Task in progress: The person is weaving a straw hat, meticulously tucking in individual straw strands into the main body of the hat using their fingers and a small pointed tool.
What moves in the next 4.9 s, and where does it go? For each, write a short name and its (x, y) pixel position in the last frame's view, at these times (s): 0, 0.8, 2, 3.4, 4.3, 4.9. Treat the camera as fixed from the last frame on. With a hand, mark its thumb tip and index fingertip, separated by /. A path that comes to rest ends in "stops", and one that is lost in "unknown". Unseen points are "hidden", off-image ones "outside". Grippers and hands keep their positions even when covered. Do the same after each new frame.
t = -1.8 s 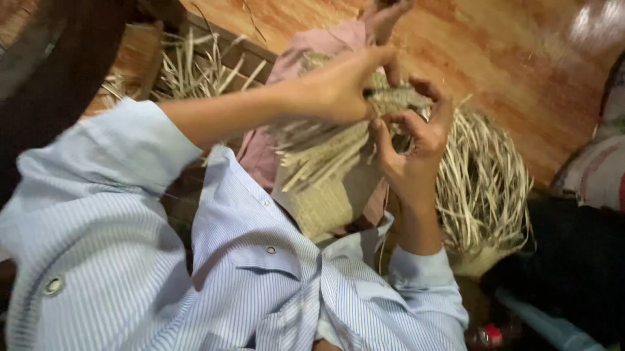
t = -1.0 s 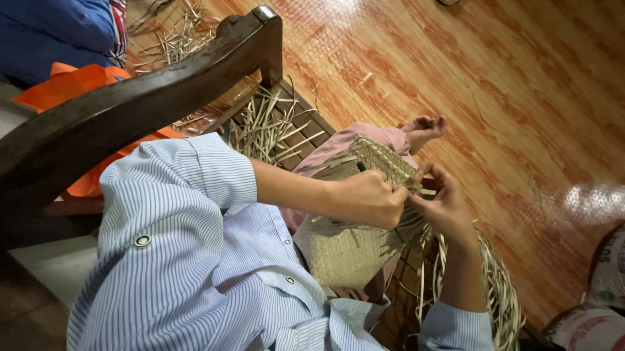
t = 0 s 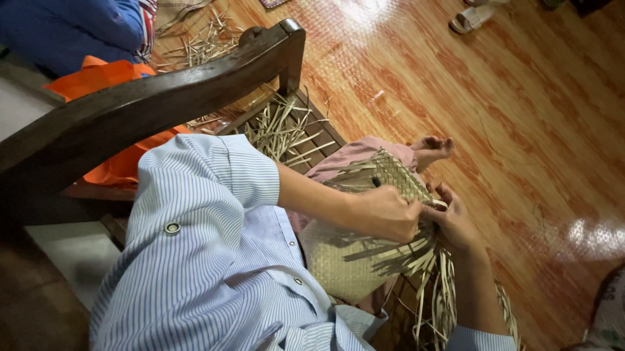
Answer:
small black pointed tool: (378, 184) (377, 181) (387, 179) hidden (410, 189) (408, 163)
left hand: (401, 212)/(407, 211) (401, 206)/(404, 209) (419, 210)/(415, 207) (403, 222)/(407, 208) (425, 220)/(415, 214) (433, 206)/(451, 199)
right hand: (413, 207)/(427, 189) (416, 207)/(430, 191) (428, 203)/(429, 189) (435, 223)/(437, 200) (435, 224)/(443, 199) (442, 224)/(451, 200)

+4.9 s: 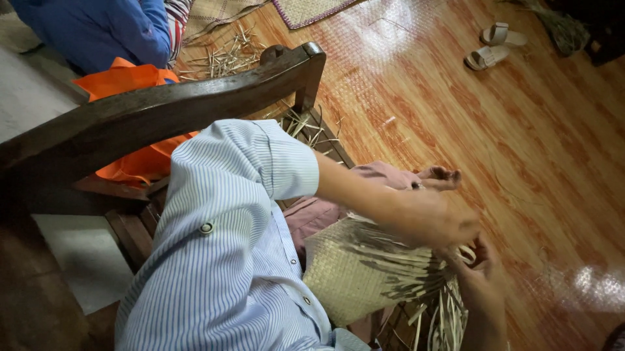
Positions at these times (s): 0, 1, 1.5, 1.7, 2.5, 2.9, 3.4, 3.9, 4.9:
woven straw hat: (375, 261) (377, 251) (382, 255) (390, 248) (376, 251) (375, 247) (374, 248) (378, 246) (383, 242)
small black pointed tool: (416, 188) (450, 217) (460, 212) (464, 210) (459, 221) (463, 217) (459, 221) (463, 215) (472, 215)
left hand: (438, 233)/(457, 229) (413, 222)/(416, 220) (427, 213)/(443, 215) (424, 209)/(439, 219) (451, 238)/(431, 226) (436, 223)/(436, 223) (438, 232)/(432, 229) (440, 227)/(444, 230) (444, 230)/(459, 227)
right hand: (445, 252)/(456, 229) (452, 240)/(456, 235) (453, 234)/(459, 223) (461, 230)/(462, 226) (444, 240)/(450, 231) (443, 232)/(457, 233) (433, 243)/(439, 241) (437, 241)/(445, 237) (441, 242)/(448, 240)

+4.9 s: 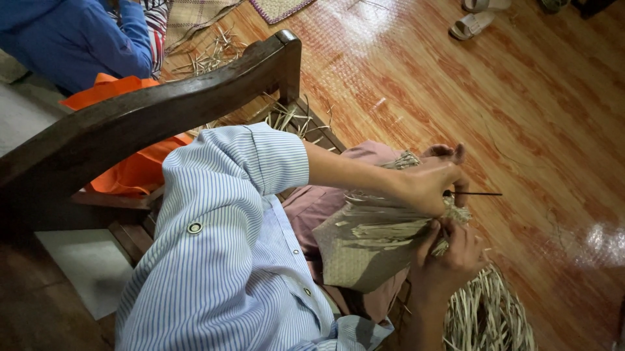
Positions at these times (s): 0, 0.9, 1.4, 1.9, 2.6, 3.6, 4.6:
woven straw hat: (379, 229) (378, 223) (373, 223) (389, 225) (386, 217) (378, 226) (377, 227)
small black pointed tool: (467, 193) (460, 204) (448, 197) hidden hidden (452, 199) (452, 197)
left hand: (440, 211)/(454, 207) (425, 204)/(445, 208) (435, 209)/(444, 197) (422, 188)/(446, 188) (451, 202)/(469, 166) (429, 207)/(422, 206) (431, 208)/(419, 206)
right hand: (437, 224)/(445, 221) (431, 221)/(438, 221) (427, 214)/(438, 214) (452, 212)/(462, 203) (435, 207)/(447, 209) (440, 217)/(448, 217) (440, 220)/(447, 215)

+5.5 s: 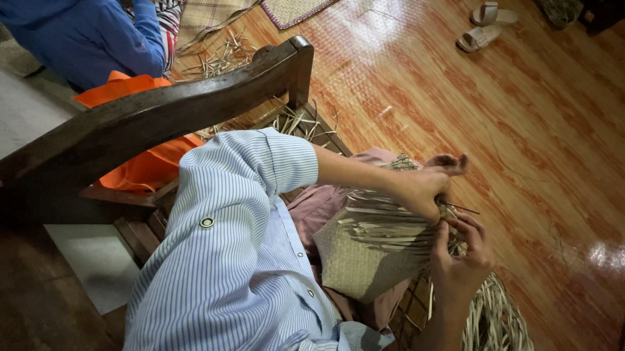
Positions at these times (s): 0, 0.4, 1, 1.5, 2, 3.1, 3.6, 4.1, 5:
woven straw hat: (379, 232) (379, 231) (378, 230) (378, 229) (377, 231) (397, 231) (403, 230) (411, 230) (388, 223)
small black pointed tool: (456, 206) (455, 207) (451, 205) (451, 205) (448, 207) (422, 193) (434, 196) (441, 204) (440, 191)
left hand: (429, 216)/(423, 215) (432, 207)/(425, 216) (431, 213)/(421, 211) (429, 206)/(419, 203) (425, 207)/(416, 206) (410, 201)/(408, 195) (419, 215)/(413, 205) (432, 215)/(424, 208) (430, 203)/(446, 201)
right hand: (445, 229)/(450, 222) (443, 227)/(448, 220) (441, 229)/(447, 221) (441, 227)/(446, 221) (440, 227)/(445, 221) (435, 217)/(442, 212) (431, 223)/(440, 220) (441, 222)/(448, 225) (447, 216)/(452, 225)

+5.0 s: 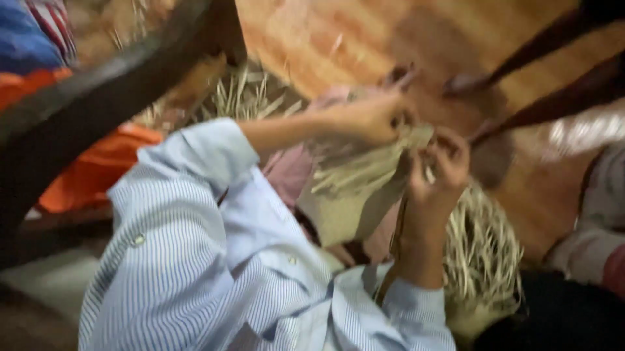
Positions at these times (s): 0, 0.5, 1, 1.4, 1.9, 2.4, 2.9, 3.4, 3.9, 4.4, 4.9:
woven straw hat: (355, 172) (361, 166) (362, 162) (363, 160) (364, 160) (369, 164) (378, 165) (378, 168) (375, 168) (382, 166) (387, 166)
small black pointed tool: (400, 121) (407, 106) (414, 107) (413, 106) (414, 109) (387, 126) (361, 142) (379, 152) (376, 147) (375, 145) (382, 154)
left hand: (393, 137)/(409, 130) (392, 124)/(396, 122) (393, 124)/(400, 128) (393, 124)/(404, 123) (388, 124)/(409, 123) (405, 149)/(412, 133) (389, 138)/(396, 137) (401, 155)/(397, 151) (401, 160)/(393, 149) (398, 143)/(403, 144) (407, 148)/(402, 147)
right hand: (412, 147)/(419, 154) (402, 142)/(409, 140) (406, 137)/(410, 140) (403, 137)/(407, 140) (406, 139)/(406, 141) (403, 143)/(435, 120) (405, 149)/(424, 117) (406, 158)/(418, 124) (405, 158)/(413, 124) (428, 156)/(442, 126) (422, 157)/(441, 127)

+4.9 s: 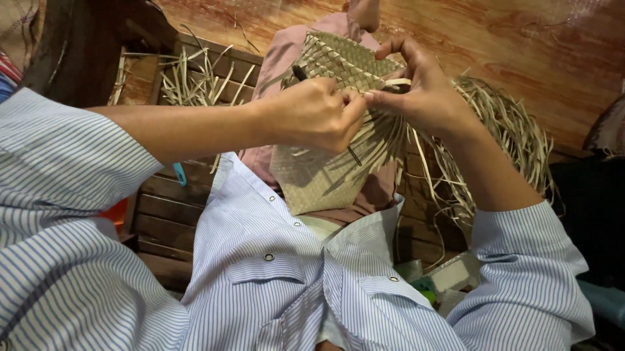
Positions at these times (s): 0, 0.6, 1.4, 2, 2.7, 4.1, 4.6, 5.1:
woven straw hat: (337, 125) (333, 127) (322, 133) (318, 130) (320, 130) (345, 40) (354, 54) (362, 63)
small black pointed tool: (326, 114) (333, 100) (360, 66) (359, 67) (360, 64) (378, 90) (377, 99) (326, 59)
left hand: (349, 96)/(346, 96) (365, 103)/(341, 106) (347, 98)/(342, 94) (343, 96)/(334, 96) (343, 95)/(344, 98) (370, 91)/(374, 75) (364, 99)/(360, 78) (390, 76)/(380, 73)
right hand: (371, 100)/(380, 57) (375, 105)/(375, 65) (362, 106)/(365, 99) (361, 106)/(364, 99) (350, 105)/(356, 101) (389, 96)/(421, 103) (373, 107)/(407, 109) (377, 117)/(427, 102)

